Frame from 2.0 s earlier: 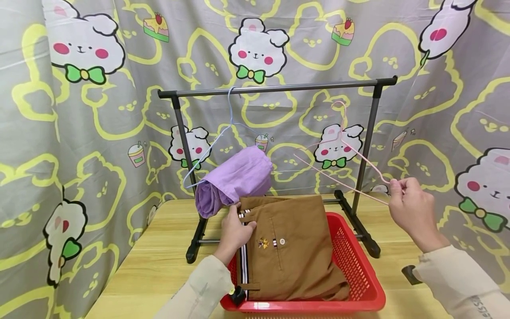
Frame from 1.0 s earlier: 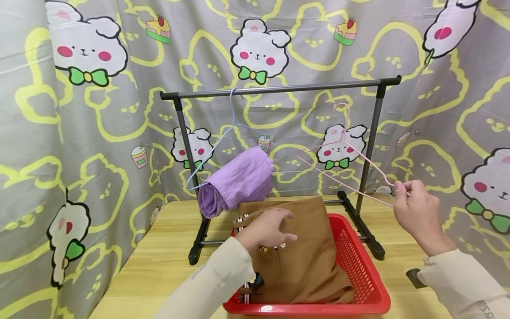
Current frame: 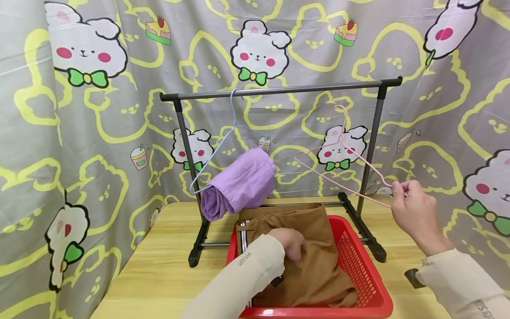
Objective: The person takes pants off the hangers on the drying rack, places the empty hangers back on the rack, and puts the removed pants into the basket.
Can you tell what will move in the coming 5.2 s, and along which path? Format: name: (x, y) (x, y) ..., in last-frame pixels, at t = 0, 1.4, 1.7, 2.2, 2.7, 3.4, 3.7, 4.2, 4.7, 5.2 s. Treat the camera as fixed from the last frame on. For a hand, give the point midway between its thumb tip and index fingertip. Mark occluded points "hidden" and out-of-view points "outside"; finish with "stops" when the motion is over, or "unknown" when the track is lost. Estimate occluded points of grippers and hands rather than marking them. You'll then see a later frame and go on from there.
pink hanger: (345, 163) (348, 164) (349, 163) (349, 153) (351, 148) (354, 143) (356, 141) (356, 132) (352, 128) (347, 131)
left hand: (304, 262) (311, 264) (311, 264) (311, 266) (314, 266) (287, 262) (261, 254) (241, 257) (235, 262) (236, 262)
right hand: (403, 188) (406, 188) (408, 187) (410, 181) (417, 176) (420, 168) (423, 165) (422, 156) (416, 150) (407, 150)

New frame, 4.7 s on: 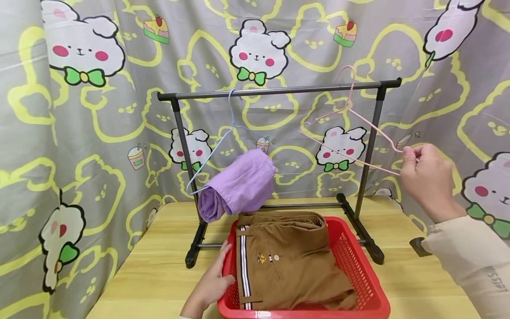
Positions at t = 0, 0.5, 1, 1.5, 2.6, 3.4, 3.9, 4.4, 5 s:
pink hanger: (351, 129) (345, 132) (344, 136) (343, 141) (344, 143) (340, 145) stops
right hand: (414, 152) (406, 152) (404, 154) (402, 159) (404, 169) (404, 198) (407, 228) (382, 251) (369, 266)

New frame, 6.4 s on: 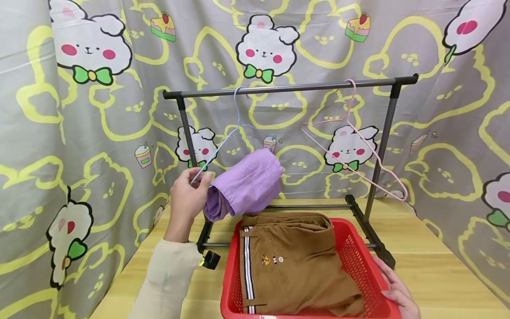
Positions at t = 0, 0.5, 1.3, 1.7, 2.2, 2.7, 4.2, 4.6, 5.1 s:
blue hanger: (238, 146) (238, 147) (238, 145) (238, 145) (239, 145) (239, 144) (243, 138) (244, 136) (248, 138)
purple pants: (243, 184) (243, 184) (242, 184) (243, 183) (243, 185) (244, 184) (254, 180) (255, 178) (258, 183)
left hand: (204, 172) (208, 170) (205, 166) (205, 163) (201, 161) stops

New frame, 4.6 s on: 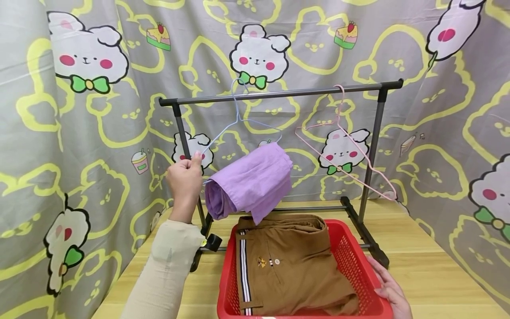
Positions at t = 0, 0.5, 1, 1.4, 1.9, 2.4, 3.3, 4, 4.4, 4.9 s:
blue hanger: (238, 141) (242, 143) (244, 144) (245, 143) (250, 149) (249, 151) (260, 155) (266, 158) (268, 158) (271, 161)
purple pants: (249, 182) (252, 186) (254, 188) (257, 188) (261, 197) (260, 198) (267, 206) (271, 209) (273, 211) (276, 213)
left hand: (195, 164) (195, 164) (195, 168) (195, 170) (196, 174) (194, 178) (199, 180) (202, 181) stops
right hand: (372, 275) (372, 275) (372, 275) (372, 276) (371, 275) (376, 261) (364, 220) (338, 202) (329, 197) (323, 198)

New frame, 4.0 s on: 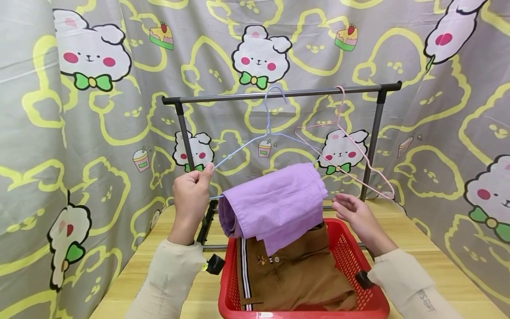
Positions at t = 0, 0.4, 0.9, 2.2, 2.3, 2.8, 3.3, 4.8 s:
blue hanger: (269, 156) (271, 157) (273, 159) (263, 147) (262, 147) (266, 150) (273, 153) (275, 153)
purple pants: (273, 206) (275, 208) (278, 211) (281, 195) (280, 195) (280, 192) (283, 195) (282, 190)
left hand: (206, 179) (207, 180) (209, 181) (209, 179) (209, 180) (217, 181) (222, 184) (230, 190)
right hand: (337, 200) (328, 195) (323, 197) (334, 186) (331, 185) (300, 187) (296, 182) (288, 175)

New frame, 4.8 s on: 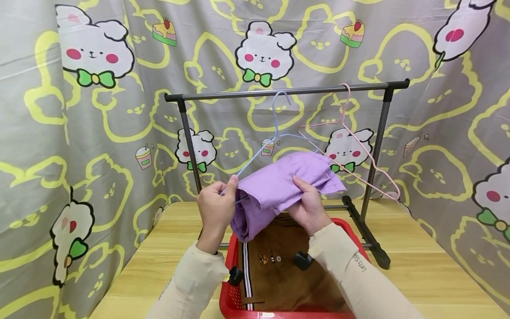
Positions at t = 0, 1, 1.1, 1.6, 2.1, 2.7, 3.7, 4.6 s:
blue hanger: (278, 152) (276, 149) (276, 149) (275, 149) (275, 150) (273, 151) (269, 152) (262, 156)

